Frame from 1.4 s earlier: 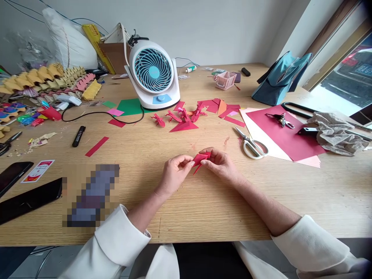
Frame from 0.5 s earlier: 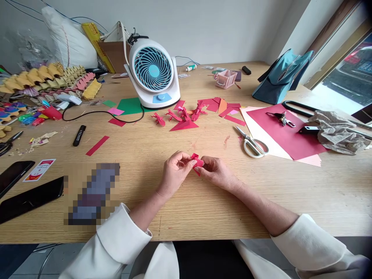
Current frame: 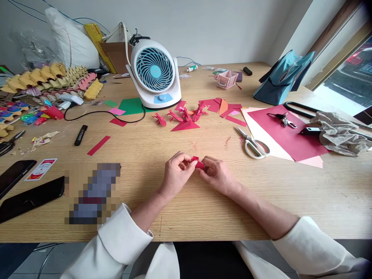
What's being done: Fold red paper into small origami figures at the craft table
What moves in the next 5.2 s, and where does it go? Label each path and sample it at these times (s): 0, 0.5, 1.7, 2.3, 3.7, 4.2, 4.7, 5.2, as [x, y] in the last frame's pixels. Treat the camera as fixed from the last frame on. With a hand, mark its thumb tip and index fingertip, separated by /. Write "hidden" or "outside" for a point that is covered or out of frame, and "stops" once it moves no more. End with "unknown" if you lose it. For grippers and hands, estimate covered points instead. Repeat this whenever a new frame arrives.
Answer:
left hand: [195, 162]/[193, 165] [197, 161]/[192, 162] [196, 159]/[193, 163] [196, 158]/[193, 164] [194, 159]/[185, 157] [194, 157]/[189, 155] [200, 161]/[196, 165] [201, 161]/[198, 168]
right hand: [199, 169]/[207, 174] [197, 166]/[208, 173] [195, 168]/[204, 175] [195, 168]/[203, 173] [197, 170]/[202, 175] [196, 170]/[204, 175] [196, 168]/[201, 177] [194, 171]/[197, 180]

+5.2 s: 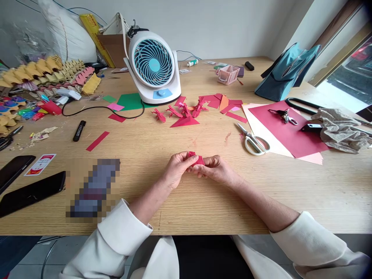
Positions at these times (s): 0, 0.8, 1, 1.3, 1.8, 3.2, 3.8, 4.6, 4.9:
red folded origami paper: [196, 160] [185, 155] [193, 162] [196, 156] [197, 162] [196, 163] [191, 163] [199, 159] [198, 166]
left hand: [200, 157]/[197, 164] [188, 149]/[185, 154] [196, 155]/[192, 159] [195, 154]/[191, 160] [196, 156]/[193, 161] [195, 156]/[191, 158] [193, 154]/[188, 156] [197, 160]/[196, 156] [194, 163]/[195, 164]
right hand: [193, 167]/[196, 176] [200, 160]/[206, 173] [197, 161]/[201, 172] [197, 159]/[204, 169] [197, 159]/[204, 168] [199, 156]/[203, 165] [198, 165]/[195, 162] [203, 156]/[202, 158] [204, 162]/[202, 164]

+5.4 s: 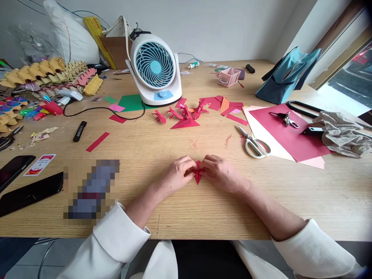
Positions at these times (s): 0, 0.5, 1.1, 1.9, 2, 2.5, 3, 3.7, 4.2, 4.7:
left hand: [193, 172]/[197, 173] [196, 171]/[197, 173] [198, 175]/[198, 175] [197, 178]/[204, 173] [196, 178]/[204, 173] [197, 178]/[204, 172] [198, 178]/[204, 176] [200, 179]/[205, 178] [198, 176]/[204, 174] [199, 175]/[204, 175]
right hand: [203, 170]/[200, 172] [205, 168]/[204, 172] [207, 168]/[203, 168] [207, 166]/[204, 164] [209, 168]/[205, 168] [210, 179]/[199, 173] [211, 178]/[201, 172] [211, 173]/[199, 164] unknown

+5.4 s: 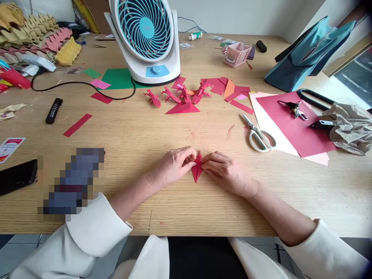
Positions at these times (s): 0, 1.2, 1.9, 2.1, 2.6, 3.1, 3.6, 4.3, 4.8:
red folded origami paper: [197, 167] [197, 166] [198, 166] [198, 166] [199, 166] [198, 166] [196, 165] [207, 156] [208, 159]
left hand: [192, 163]/[193, 162] [186, 171]/[201, 163] [194, 177]/[200, 165] [194, 180]/[202, 162] [200, 191]/[201, 160] [199, 190]/[201, 159] [193, 161]/[194, 152] [209, 152]/[203, 145] [212, 156]/[207, 157]
right hand: [205, 169]/[202, 172] [206, 169]/[199, 168] [208, 168]/[200, 167] [207, 167]/[200, 166] [207, 169]/[200, 168] [206, 169]/[200, 168] [204, 168]/[200, 168] [210, 155]/[211, 162] [202, 163]/[211, 168]

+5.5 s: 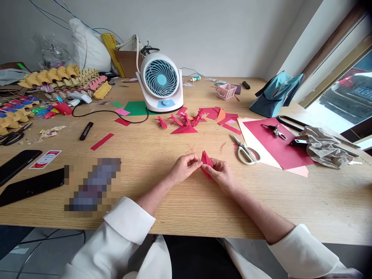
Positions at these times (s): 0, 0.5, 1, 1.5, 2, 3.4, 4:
red folded origami paper: [206, 164] [204, 163] [203, 165] [200, 166] [202, 172] [203, 165] [203, 164]
left hand: [205, 162]/[200, 167] [202, 161]/[197, 165] [202, 164]/[196, 167] [203, 164]/[201, 165] [204, 169]/[200, 173] [202, 161]/[199, 169] [200, 160]/[189, 169]
right hand: [202, 165]/[207, 172] [205, 161]/[208, 168] [204, 162]/[205, 166] [202, 165]/[204, 169] [201, 165]/[204, 167] [207, 161]/[209, 168] [208, 159]/[211, 168]

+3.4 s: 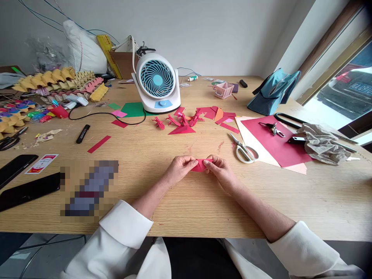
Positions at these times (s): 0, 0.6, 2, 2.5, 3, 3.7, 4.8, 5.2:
red folded origami paper: [201, 165] [201, 165] [189, 156] [190, 157] [189, 162] [191, 168] stops
left hand: [199, 161]/[197, 169] [198, 160]/[187, 169] [192, 156]/[190, 156] [192, 157]/[191, 156] [190, 162]/[191, 163] [193, 166]/[193, 165] [191, 177]/[194, 177] [191, 175]/[193, 176]

